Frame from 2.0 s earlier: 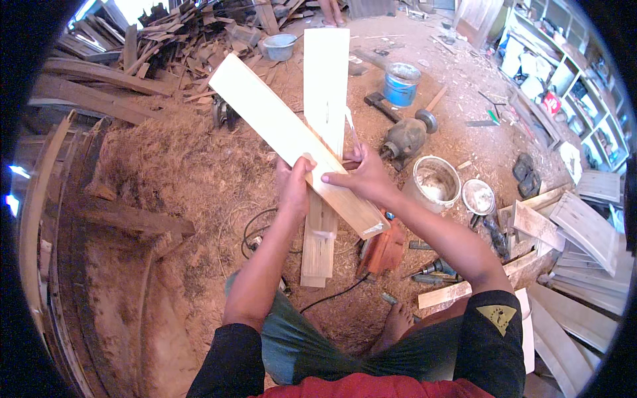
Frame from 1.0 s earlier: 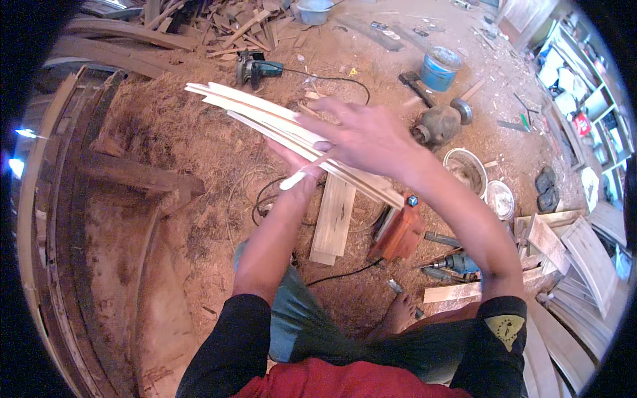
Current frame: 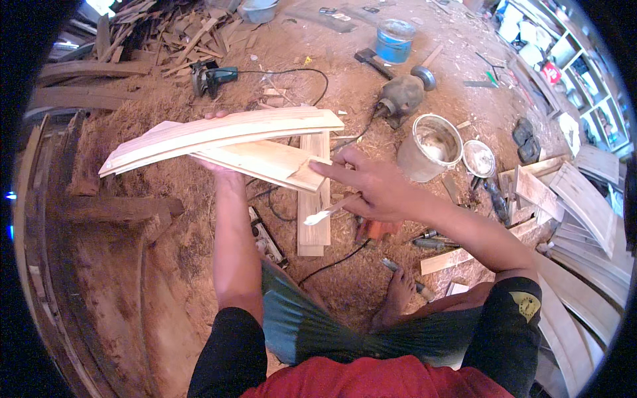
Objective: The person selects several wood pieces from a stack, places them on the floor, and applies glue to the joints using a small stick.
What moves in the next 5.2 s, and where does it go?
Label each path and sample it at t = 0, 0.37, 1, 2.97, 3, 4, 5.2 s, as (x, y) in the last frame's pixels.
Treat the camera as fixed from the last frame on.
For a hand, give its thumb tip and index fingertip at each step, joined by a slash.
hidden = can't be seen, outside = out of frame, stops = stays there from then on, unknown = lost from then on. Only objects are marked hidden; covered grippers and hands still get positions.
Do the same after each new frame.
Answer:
narrow pale wooden slat: (244, 159) (230, 161) (232, 151) (220, 157) (219, 161) (226, 165) (207, 158)
narrow pale wooden slat: (219, 134) (210, 137) (218, 132) (194, 143) (194, 146) (208, 139) (182, 144)
small glue stick: (331, 209) (418, 107) (435, 140) (353, 117) (350, 109) (342, 135) (343, 117)
left hand: (181, 143)/(205, 115) (173, 144)/(189, 127) (183, 132)/(195, 122) (157, 154)/(173, 130) (156, 151)/(171, 132) (168, 140)/(179, 133) (148, 175)/(183, 116)
right hand: (345, 201)/(317, 170) (431, 131)/(434, 125) (444, 147)/(446, 145) (381, 134)/(379, 127) (382, 126)/(380, 120) (380, 145)/(376, 139) (373, 130)/(365, 123)

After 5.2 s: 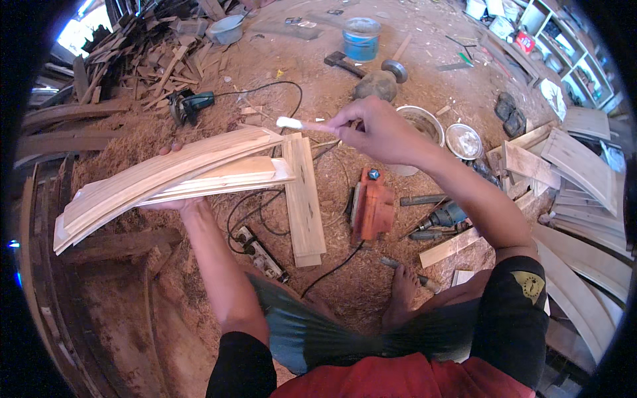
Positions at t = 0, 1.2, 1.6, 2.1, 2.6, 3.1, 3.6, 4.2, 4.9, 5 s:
narrow pale wooden slat: (189, 187) (184, 167) (215, 165) (221, 140) hidden hidden hidden hidden hidden hidden
narrow pale wooden slat: (164, 177) (160, 118) (188, 125) (269, 106) hidden hidden hidden hidden hidden hidden
small glue stick: (307, 126) (417, 120) (413, 129) hidden hidden hidden hidden hidden hidden hidden
left hand: (138, 210)/(161, 151) (140, 177)/(157, 145) (163, 161)/(183, 145) (202, 163)/(244, 151) unknown
right hand: (338, 133)/(330, 128) (430, 120)/(427, 119) (422, 133)/(427, 129) (274, 122)/(278, 115) unknown

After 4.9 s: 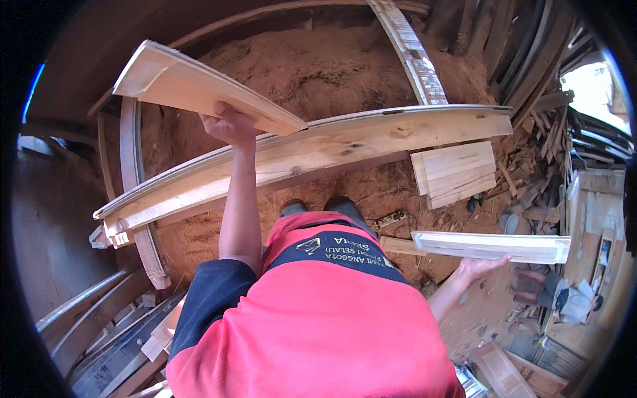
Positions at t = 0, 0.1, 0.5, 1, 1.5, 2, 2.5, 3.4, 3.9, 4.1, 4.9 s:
narrow pale wooden slat: (209, 93) (229, 83) (270, 69) (261, 85) (259, 85) (256, 88) (249, 93) (276, 84) stops
narrow pale wooden slat: (492, 247) (500, 231) (510, 165) (493, 98) (461, 52) (442, 52) (449, 55) (445, 57) (450, 57) (450, 56) (445, 63)
left hand: (211, 112)/(211, 94) (244, 104)/(231, 86) (289, 94)/(263, 82) (280, 110)/(261, 96) (275, 106)/(251, 92) (270, 109)/(249, 95) (267, 110)/(240, 97) (334, 131)/(299, 116) (465, 72)/(457, 51) (461, 72)/(450, 50) (239, 91)/(188, 86)
right hand: (511, 256)/(509, 247) (519, 240)/(517, 225) (528, 175)/(521, 161) (505, 109)/(498, 98) (464, 69)/(448, 68) (442, 66)/(429, 60) (449, 76)/(435, 69) (443, 81)/(432, 76) (440, 80)/(429, 67) (441, 79)/(429, 67) (442, 87)/(433, 70)

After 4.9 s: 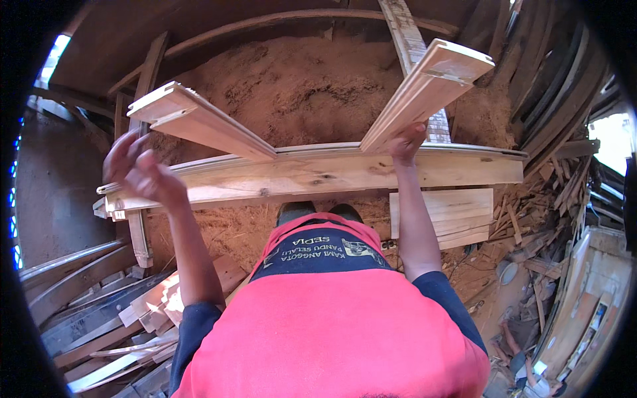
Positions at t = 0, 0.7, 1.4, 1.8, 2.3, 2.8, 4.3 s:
narrow pale wooden slat: (204, 123) (210, 106) (226, 109) (219, 119) (219, 119) hidden hidden
narrow pale wooden slat: (423, 97) (410, 110) (417, 102) (413, 131) (413, 131) (413, 131) hidden
wide wooden panel with tenon: (444, 217) (444, 217) (444, 217) (444, 217) (444, 217) (461, 252) (408, 290)
left hand: (146, 156)/(122, 143) (225, 110)/(215, 93) (223, 107)/(216, 87) (306, 214)/(314, 203) (359, 272)/(358, 263) (432, 220)/(426, 223) (412, 297)/(410, 291)
right hand: (419, 126)/(418, 102) (459, 109)/(463, 92) (439, 82)/(448, 77) (377, 274)/(368, 277) (414, 236)/(402, 238) (441, 277)/(440, 277) (376, 333)/(375, 333)

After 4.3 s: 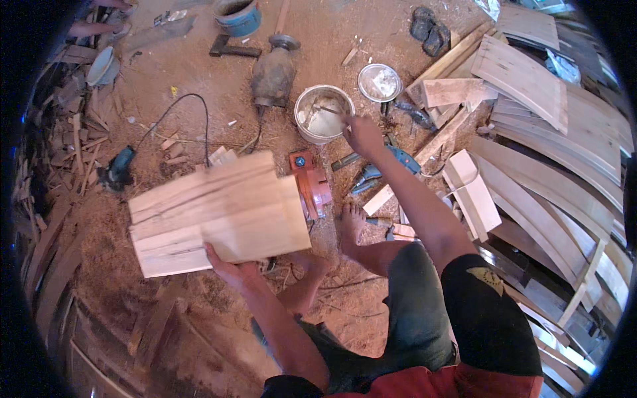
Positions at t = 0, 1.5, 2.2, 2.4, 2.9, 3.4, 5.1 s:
small glue stick: (333, 111) (344, 108) (318, 124) (315, 143) (333, 114) (323, 105) (320, 169)
wide wooden panel with tenon: (217, 216) (234, 161) (247, 153) (242, 155) (214, 164) (233, 219) (252, 202)
left hand: (205, 247)/(211, 235) (239, 174)/(231, 163) (237, 176)/(236, 161) (231, 180)/(230, 164) (210, 202)/(208, 178) (193, 219)/(187, 193) (226, 187)/(230, 183)
right hand: (344, 128)/(347, 124) (356, 110)/(357, 105) (335, 130)/(330, 125) (336, 145)/(331, 141) (351, 118)/(350, 114) (332, 110)/(333, 108) (343, 169)/(338, 166)

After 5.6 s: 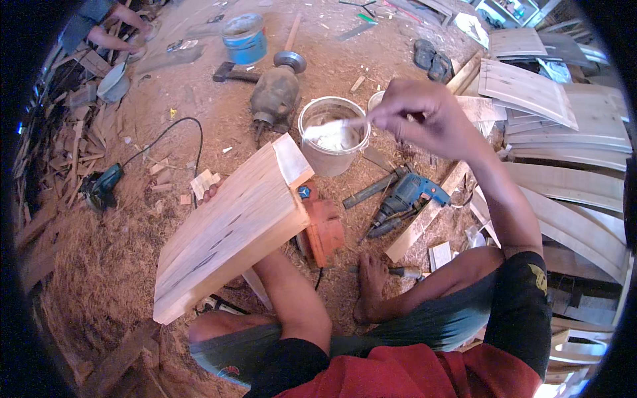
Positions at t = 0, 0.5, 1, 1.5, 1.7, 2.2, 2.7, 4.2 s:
small glue stick: (338, 125) (350, 119) (340, 124) (348, 118) (332, 121) (316, 127) (324, 162) (349, 133)
wide wooden panel with tenon: (234, 229) (180, 184) (210, 183) (242, 167) (245, 164) (238, 170) (233, 178) (244, 224)
left hand: (204, 209)/(209, 194) (165, 238)/(169, 208) (187, 211)/(193, 203) (217, 186)/(220, 196) (217, 186)/(222, 188) (209, 193)/(213, 197) (207, 197)/(214, 205) (201, 196)/(210, 184)
right hand: (384, 132)/(376, 125) (355, 113)/(359, 111) (354, 126)/(358, 122) (375, 114)/(369, 113) (353, 125)/(350, 122) (335, 131)/(330, 126) (344, 166)/(343, 161) (373, 132)/(370, 130)

